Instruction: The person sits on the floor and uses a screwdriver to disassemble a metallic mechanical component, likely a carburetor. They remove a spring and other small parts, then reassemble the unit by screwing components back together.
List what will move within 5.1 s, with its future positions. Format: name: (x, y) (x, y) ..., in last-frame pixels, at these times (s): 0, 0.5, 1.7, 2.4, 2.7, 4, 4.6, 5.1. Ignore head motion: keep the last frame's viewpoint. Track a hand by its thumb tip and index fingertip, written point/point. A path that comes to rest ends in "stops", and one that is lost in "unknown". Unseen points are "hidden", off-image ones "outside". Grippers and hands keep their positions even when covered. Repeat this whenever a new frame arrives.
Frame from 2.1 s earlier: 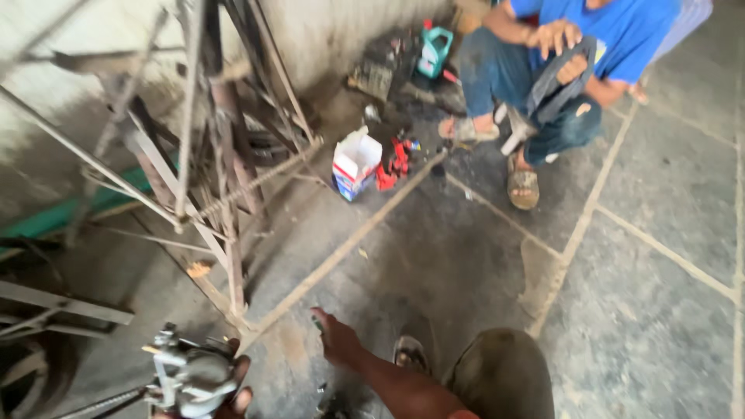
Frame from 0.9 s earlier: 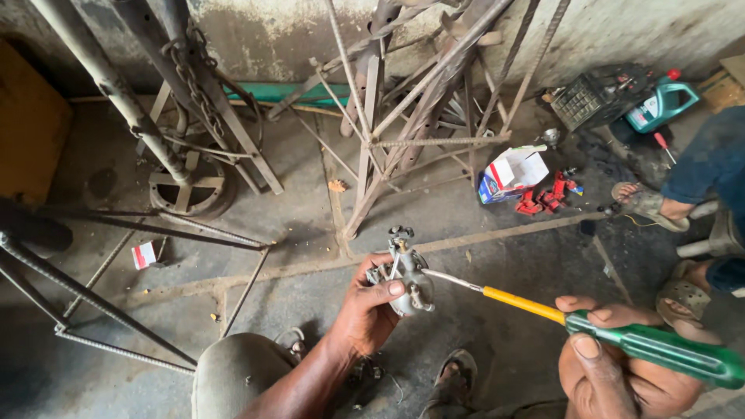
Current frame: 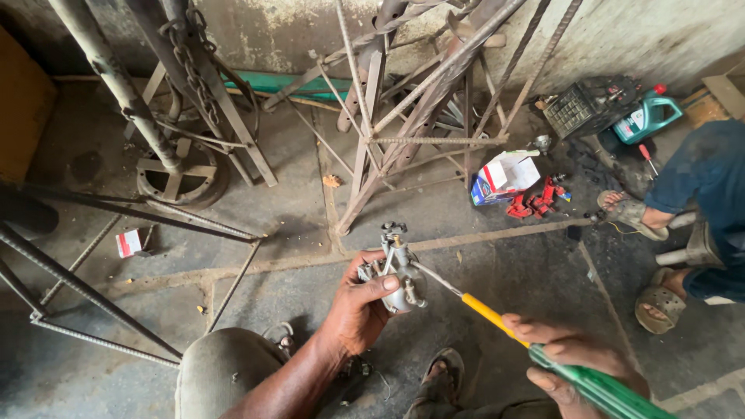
grey metal carburetor: (396, 274) (406, 287) (321, 247) (306, 273) (309, 266) (354, 266) stops
green and yellow screwdriver: (521, 339) (550, 297) (425, 314) (411, 333) (411, 331) (450, 328) (441, 340) (430, 337)
left hand: (392, 281)/(390, 256) (405, 291)/(398, 271) (332, 273)/(332, 246) (321, 271)/(311, 246) (325, 277)/(312, 250) (366, 278)/(351, 259) (361, 287)/(347, 259) (358, 282)/(343, 256)
right hand: (563, 372)/(585, 350) (626, 361)/(627, 271) (459, 353)/(469, 351) (450, 357)/(450, 360) (450, 374)/(458, 358) (484, 364)/(494, 339) (469, 378)/(475, 353) (463, 379)/(460, 353)

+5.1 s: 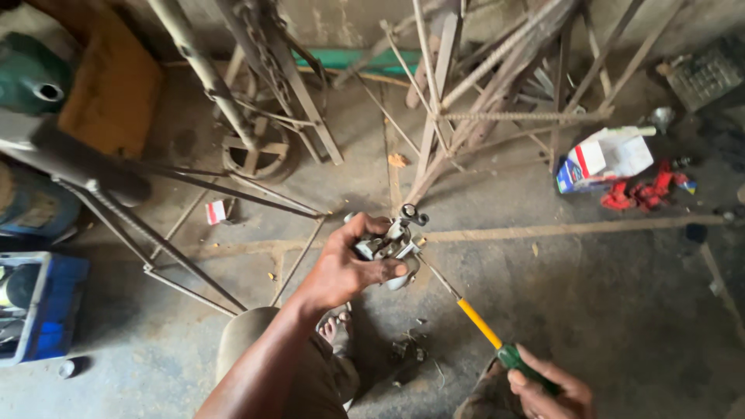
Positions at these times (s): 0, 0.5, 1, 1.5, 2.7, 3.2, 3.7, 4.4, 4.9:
grey metal carburetor: (393, 247) (371, 229) (378, 235) stops
left hand: (401, 266)/(389, 238) (373, 226)/(359, 214) (389, 244)/(370, 221) (390, 249)/(371, 224) stops
right hand: (520, 382)/(520, 354) (528, 377)/(534, 354) (516, 379)/(522, 357) (526, 383)/(529, 360) (523, 376)/(535, 353) (524, 377)/(542, 353) (527, 368)/(542, 346) (525, 381)/(538, 362) (536, 363)/(532, 355)

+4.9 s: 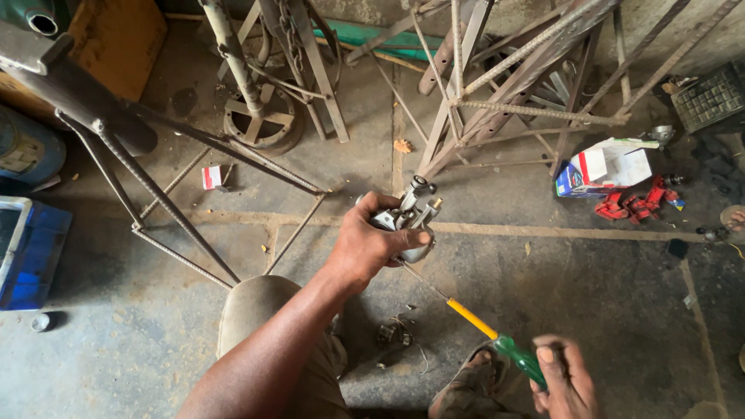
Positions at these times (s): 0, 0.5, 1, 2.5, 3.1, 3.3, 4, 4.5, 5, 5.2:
grey metal carburetor: (410, 220) (406, 214) (400, 215) (408, 235) (419, 243) (422, 252) (435, 292) (439, 296) (456, 292) (475, 276)
green and yellow screwdriver: (481, 326) (485, 320) (485, 324) (465, 347) (457, 357) (485, 339) (487, 324) (458, 317) stops
left hand: (426, 235)/(403, 210) (424, 231)/(401, 206) (416, 231)/(393, 205) (430, 251)/(407, 221) (438, 277)/(420, 238) (432, 286)/(418, 234) (415, 309)/(410, 296) (416, 322)/(428, 273) (435, 320)/(430, 227) (448, 288)/(433, 252)
right hand: (543, 359)/(538, 351) (540, 363)/(540, 351) (524, 371)/(535, 353) (479, 383)/(491, 383) (484, 389)/(478, 390) (499, 375)/(500, 369) (481, 331)/(491, 326) (477, 284)/(486, 275) (468, 308)/(465, 260) (477, 298)/(493, 262)

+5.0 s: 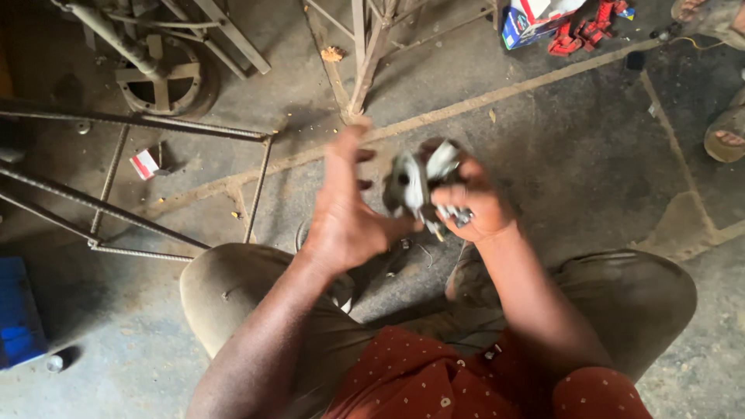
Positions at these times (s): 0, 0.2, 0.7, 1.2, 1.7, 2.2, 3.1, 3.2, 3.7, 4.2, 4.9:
grey metal carburetor: (424, 186) (437, 163) (375, 191) (221, 130) (239, 145) (269, 165) (314, 148) (314, 147) (366, 177) (395, 196) (398, 195)
metal coil spring: hidden hidden hidden hidden hidden hidden hidden hidden (444, 233) (439, 228) (421, 216)
left hand: (412, 222)/(371, 128) (413, 186)/(389, 153) (318, 167)/(378, 159) (129, 138)/(233, 101) (153, 153)/(247, 112) (187, 161)/(277, 127) (258, 137)/(303, 114) (273, 139)/(297, 119) (306, 156)/(362, 145) (349, 167)/(394, 167) (357, 168)/(397, 171)
right hand: (439, 199)/(423, 150) (445, 185)/(451, 141) (381, 216)/(407, 131) (407, 221)/(414, 218) (412, 254)/(415, 255) (404, 254)/(404, 247) (413, 223)/(417, 218) (427, 201)/(426, 194) (465, 251)/(482, 230) (456, 242)/(477, 221) (427, 226)/(441, 211)

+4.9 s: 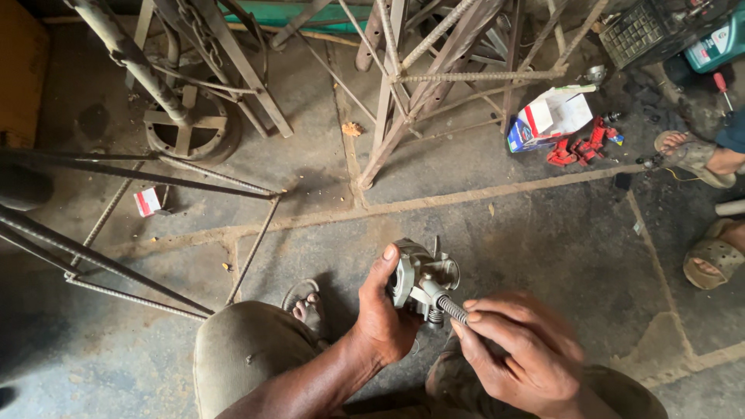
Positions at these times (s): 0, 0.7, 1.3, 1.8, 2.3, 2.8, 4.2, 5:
grey metal carburetor: (423, 279) (418, 282) (419, 279) (420, 267) (372, 230) (373, 216) (411, 255) (411, 256)
metal coil spring: (455, 311) (448, 302) (456, 293) (465, 279) (425, 235) (428, 236) (476, 280) (474, 287)
small metal screw cap: hidden hidden hidden hidden hidden hidden (499, 287) (482, 287)
left hand: (388, 248)/(422, 255) (393, 253)/(411, 257) (388, 242)/(420, 254) (381, 231)/(419, 245) (325, 202)/(362, 207) (329, 195)/(362, 198) (411, 243)/(396, 233) (423, 256)/(399, 231)
right hand: (458, 321)/(477, 311) (452, 307)/(459, 296) (455, 299)/(475, 292) (492, 305)/(532, 273) (384, 337)/(387, 324) (372, 355)/(374, 344) (500, 302)/(504, 277) (484, 300)/(489, 278)

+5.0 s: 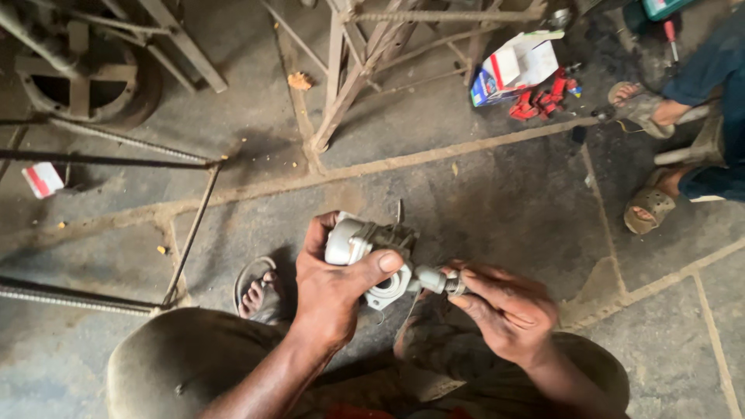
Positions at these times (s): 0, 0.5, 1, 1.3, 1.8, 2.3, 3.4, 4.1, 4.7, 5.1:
grey metal carburetor: (378, 256) (373, 257) (371, 254) (369, 256) (371, 257) (372, 259) (376, 262) (383, 268) (397, 276) (390, 272)
small metal screw cap: (459, 283) (460, 279) (454, 286) (450, 281) (445, 279) (440, 278) (445, 281) (451, 283) (457, 296) (448, 292)
left hand: (394, 259)/(360, 222) (392, 259)/(355, 224) (389, 254)/(354, 226) (389, 255)/(354, 229) (391, 258)/(354, 229) (392, 262)/(353, 231) (404, 275)/(355, 238) (416, 286)/(364, 242) (442, 310)/(378, 238) (427, 307)/(372, 234)
right hand: (461, 296)/(467, 274) (459, 294)/(464, 269) (452, 298)/(456, 272) (452, 296)/(453, 272) (447, 295)/(449, 268) (442, 295)/(444, 270) (447, 299)/(450, 266) (459, 291)/(447, 278) (472, 269)/(443, 295) (465, 286)/(445, 306)

